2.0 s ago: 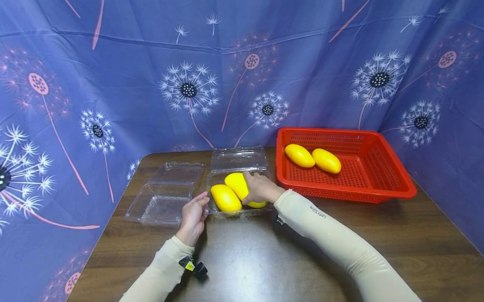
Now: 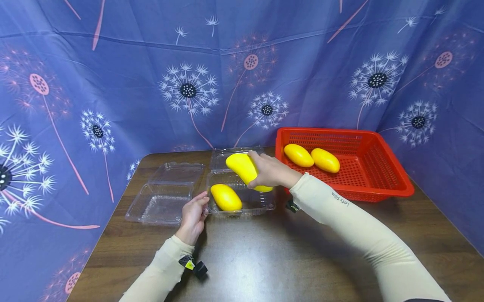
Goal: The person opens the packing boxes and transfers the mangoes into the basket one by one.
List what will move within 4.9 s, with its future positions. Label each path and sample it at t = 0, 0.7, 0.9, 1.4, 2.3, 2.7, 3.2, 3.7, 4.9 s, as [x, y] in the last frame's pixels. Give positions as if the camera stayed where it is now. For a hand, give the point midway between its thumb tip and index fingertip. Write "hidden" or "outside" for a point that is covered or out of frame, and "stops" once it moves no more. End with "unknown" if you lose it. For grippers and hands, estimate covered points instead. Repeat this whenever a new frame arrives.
large yellow mango: [249, 172] [263, 158] [268, 153] [282, 143] [308, 135] [322, 138] [340, 145] [349, 152] [350, 164]
right hand: [251, 171] [266, 155] [271, 151] [286, 140] [312, 131] [326, 135] [345, 143] [355, 149] [357, 166]

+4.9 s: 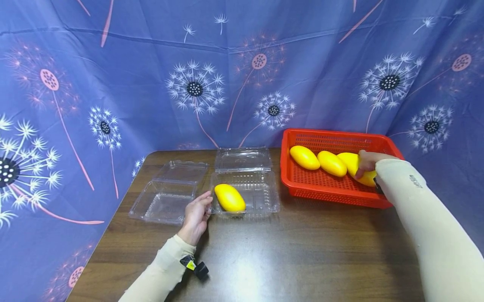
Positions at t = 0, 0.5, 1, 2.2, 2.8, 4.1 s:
right hand: [366, 170] [367, 161] [360, 152] [313, 145] [287, 154] [246, 174]

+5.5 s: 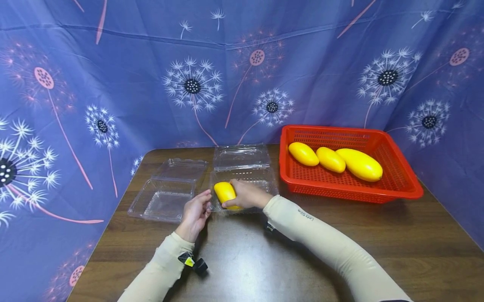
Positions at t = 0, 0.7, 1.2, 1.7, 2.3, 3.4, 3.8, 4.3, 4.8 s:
small yellow mango: [229, 195] [228, 195] [229, 195] [235, 187] [247, 172] [269, 155] [280, 147] [296, 144] [315, 143]
right hand: [229, 196] [229, 197] [230, 195] [236, 185] [249, 169] [272, 151] [283, 143] [300, 138] [318, 138]

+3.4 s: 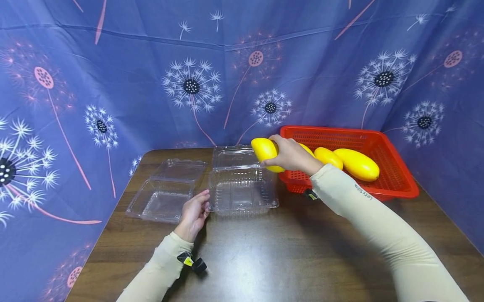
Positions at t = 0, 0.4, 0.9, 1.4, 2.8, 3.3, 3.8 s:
small yellow mango: [268, 155] [279, 147] [295, 144] [313, 143] [303, 168] [302, 172] [302, 173]
right hand: [271, 151] [282, 143] [298, 138] [316, 138] [305, 166] [305, 174] [306, 177]

